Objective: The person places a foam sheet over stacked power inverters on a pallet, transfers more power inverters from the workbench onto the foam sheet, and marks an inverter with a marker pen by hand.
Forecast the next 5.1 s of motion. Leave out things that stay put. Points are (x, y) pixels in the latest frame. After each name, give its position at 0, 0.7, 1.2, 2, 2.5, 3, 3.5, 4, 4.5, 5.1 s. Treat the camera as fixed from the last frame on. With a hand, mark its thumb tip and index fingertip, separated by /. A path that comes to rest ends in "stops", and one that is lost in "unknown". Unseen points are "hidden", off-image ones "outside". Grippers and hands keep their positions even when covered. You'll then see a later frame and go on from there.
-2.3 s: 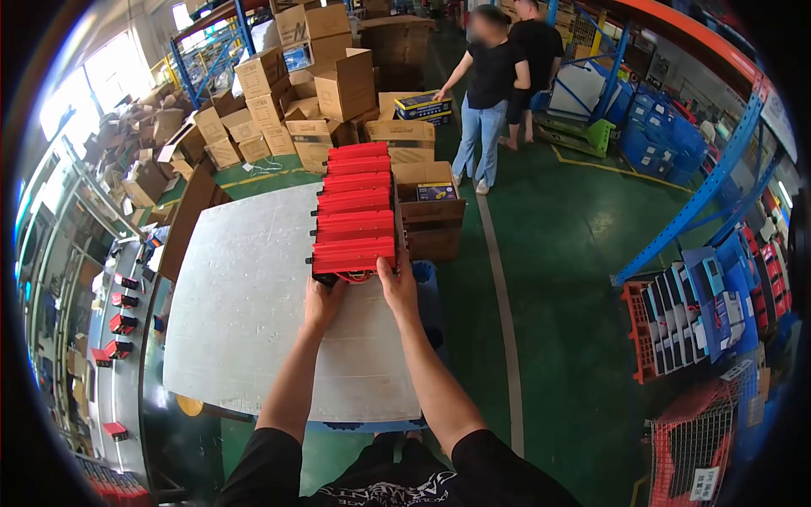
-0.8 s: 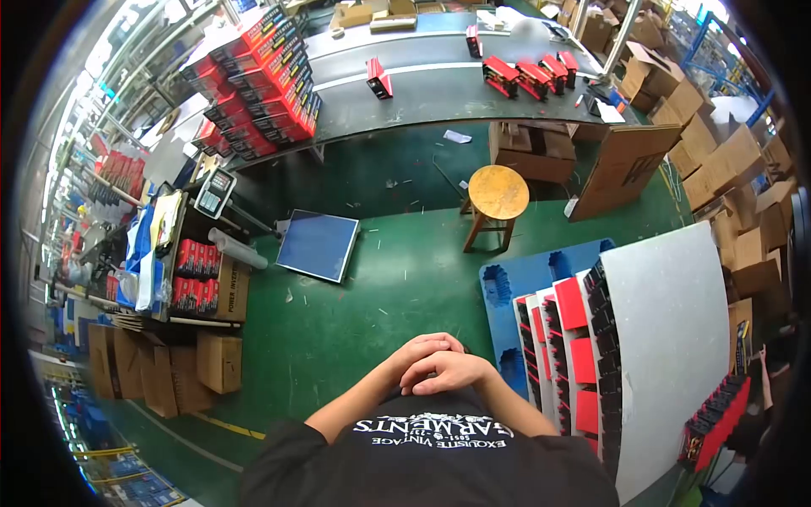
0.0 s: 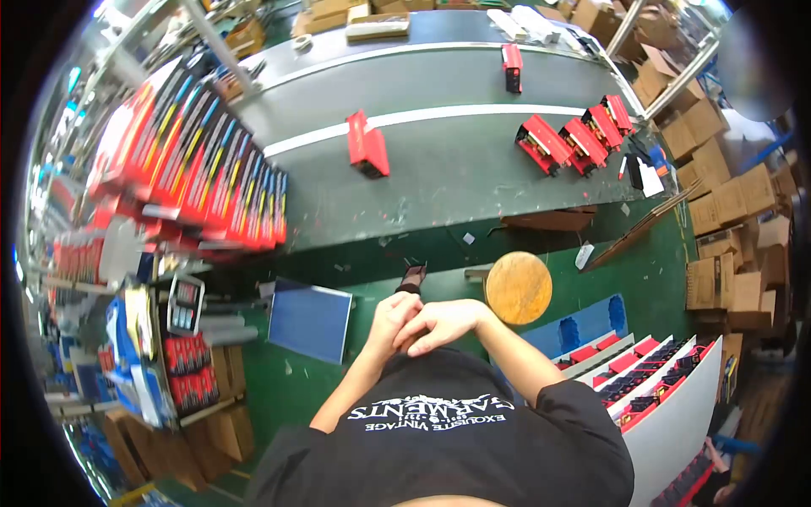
red power inverter: (367, 144) (373, 138) (376, 137) (458, 194) (514, 437) outside outside outside outside outside
red power inverter: (512, 67) (521, 55) (498, 63) (479, 165) stops
left hand: (413, 297)/(416, 307) (368, 136)/(353, 127) (369, 133)/(356, 126) (446, 192)/(446, 173) (494, 443)/(522, 425) outside outside outside outside outside
right hand: (415, 348)/(401, 339) (528, 55)/(537, 57) (505, 66)/(505, 67) (513, 194)/(531, 188) (506, 456)/(514, 459) outside outside outside outside outside

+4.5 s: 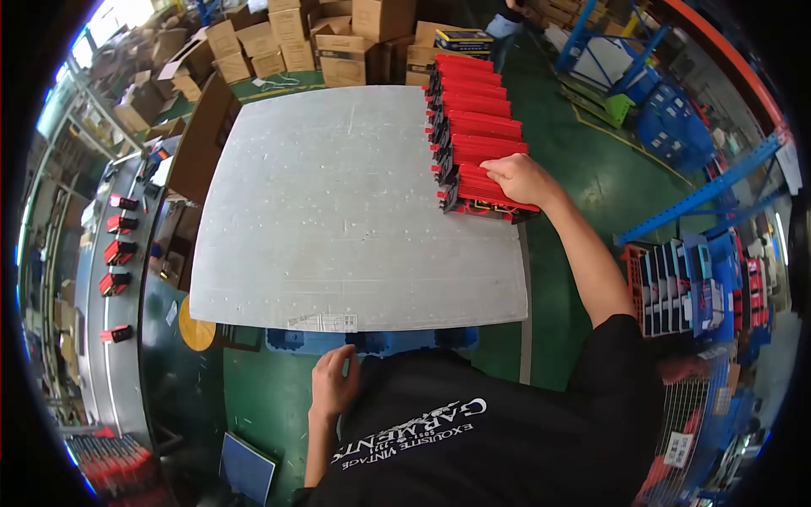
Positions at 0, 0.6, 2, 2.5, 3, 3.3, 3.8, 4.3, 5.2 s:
left hand: (353, 357)/(352, 349) (458, 354)/(458, 344) (462, 224)/(445, 198) (434, 248)/(418, 221) (358, 441)/(357, 443) (394, 450)/(391, 453) (377, 475)/(373, 475) (360, 494)/(360, 494) (265, 474)/(267, 474)
right hand: (492, 174)/(483, 167) (488, 164)/(486, 162) (523, 206)/(532, 181) (540, 228)/(544, 214) (718, 352)/(720, 345) (670, 475)/(678, 467) unknown

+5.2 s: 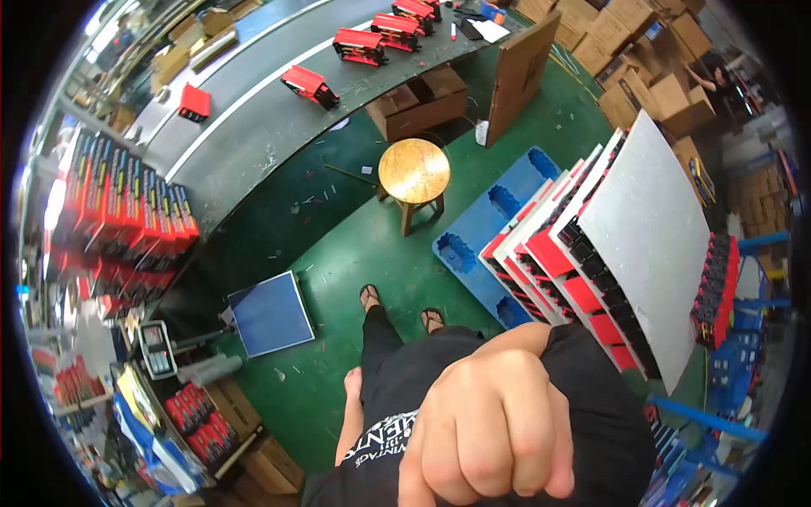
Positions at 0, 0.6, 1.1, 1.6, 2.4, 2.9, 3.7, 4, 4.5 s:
red power inverter: (309, 86) (309, 86) (309, 86) (309, 86) (338, 67) (357, 40) stops
red power inverter: (194, 103) (194, 103) (194, 103) (194, 103) (194, 103) (235, 75) (335, 61) stops
red power inverter: hidden hidden hidden hidden hidden hidden (283, 98) (325, 85) (322, 87)
white marker pen with red tip: (452, 30) (452, 30) (452, 30) (452, 30) (452, 30) (452, 30) (448, 29) (466, 40) (479, 44)
left hand: (355, 366)/(355, 366) (290, 252)/(293, 255) (349, 204)/(348, 206) (334, 153)/(334, 158) (330, 56)/(322, 68) (237, 55)/(214, 67) (267, 96)/(260, 96) (315, 78)/(305, 76) (322, 75)/(307, 74)
right hand: (561, 497)/(531, 499) (343, 145)/(338, 172) outside outside (259, 1)/outside outside (429, 14)/(431, 14) (444, 33)/(455, 33) (454, 37)/(454, 38)

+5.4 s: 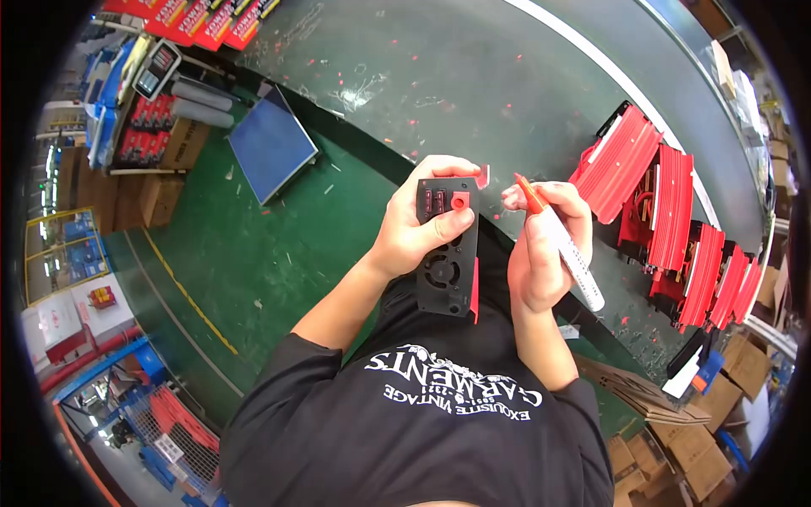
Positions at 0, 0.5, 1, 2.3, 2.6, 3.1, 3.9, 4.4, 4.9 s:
red power inverter: (450, 241) (444, 242) (441, 243) (437, 242) (436, 242) stops
white marker pen with red tip: (561, 243) (542, 264) (525, 271) (536, 284) (535, 288) (551, 281) (570, 260) (577, 248) (580, 229)
left hand: (474, 215)/(472, 172) (461, 221)/(460, 174) (458, 225)/(458, 177) (455, 238)/(456, 185) (454, 240)/(455, 187) (451, 246)/(452, 190) (446, 253)/(447, 196) (441, 259)/(447, 199) (439, 263)/(443, 203)
right hand: (532, 227)/(541, 189) (487, 226)/(504, 203) (475, 228)/(489, 210) (474, 232)/(484, 214) (475, 233)/(485, 214) (479, 228)/(486, 213) (473, 218)/(480, 209) (466, 215)/(473, 208) (463, 206)/(474, 206)

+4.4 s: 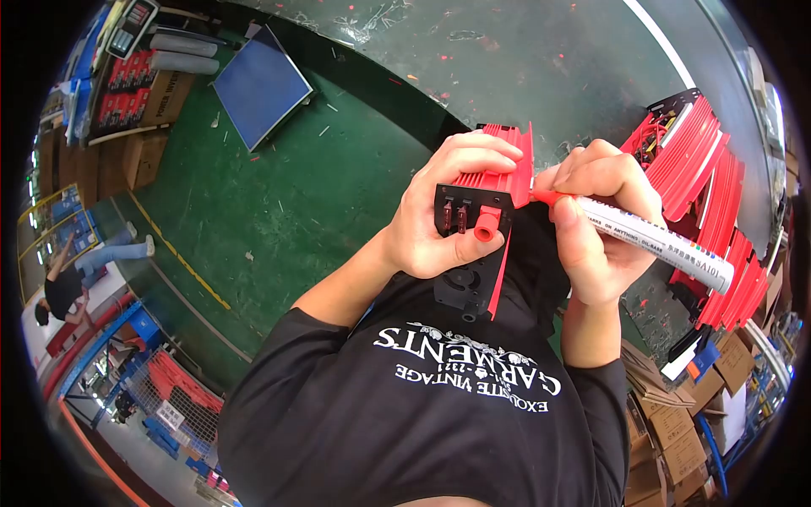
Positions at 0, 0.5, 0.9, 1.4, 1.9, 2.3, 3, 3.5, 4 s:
red power inverter: (482, 219) (478, 219) (476, 222) (480, 218) (551, 226) (555, 255) (514, 173) outside (614, 1)
white marker pen with red tip: (631, 236) (630, 215) (624, 188) (659, 264) (636, 305) (648, 324) (653, 311) (646, 306) (641, 304)
left hand: (501, 246)/(511, 166) (497, 250)/(506, 171) (493, 254)/(504, 169) (502, 234)/(482, 145) (568, 285)/(542, 178) (578, 309)/(577, 197) (543, 153)/(503, 57) outside outside
right hand: (554, 200)/(565, 193) (555, 190)/(564, 189) (551, 181)/(560, 185) (627, 242)/(624, 238) (618, 287)/(611, 283) (641, 304)/(634, 300) (650, 293)/(647, 290) (642, 283)/(640, 281) (634, 278)/(635, 276)

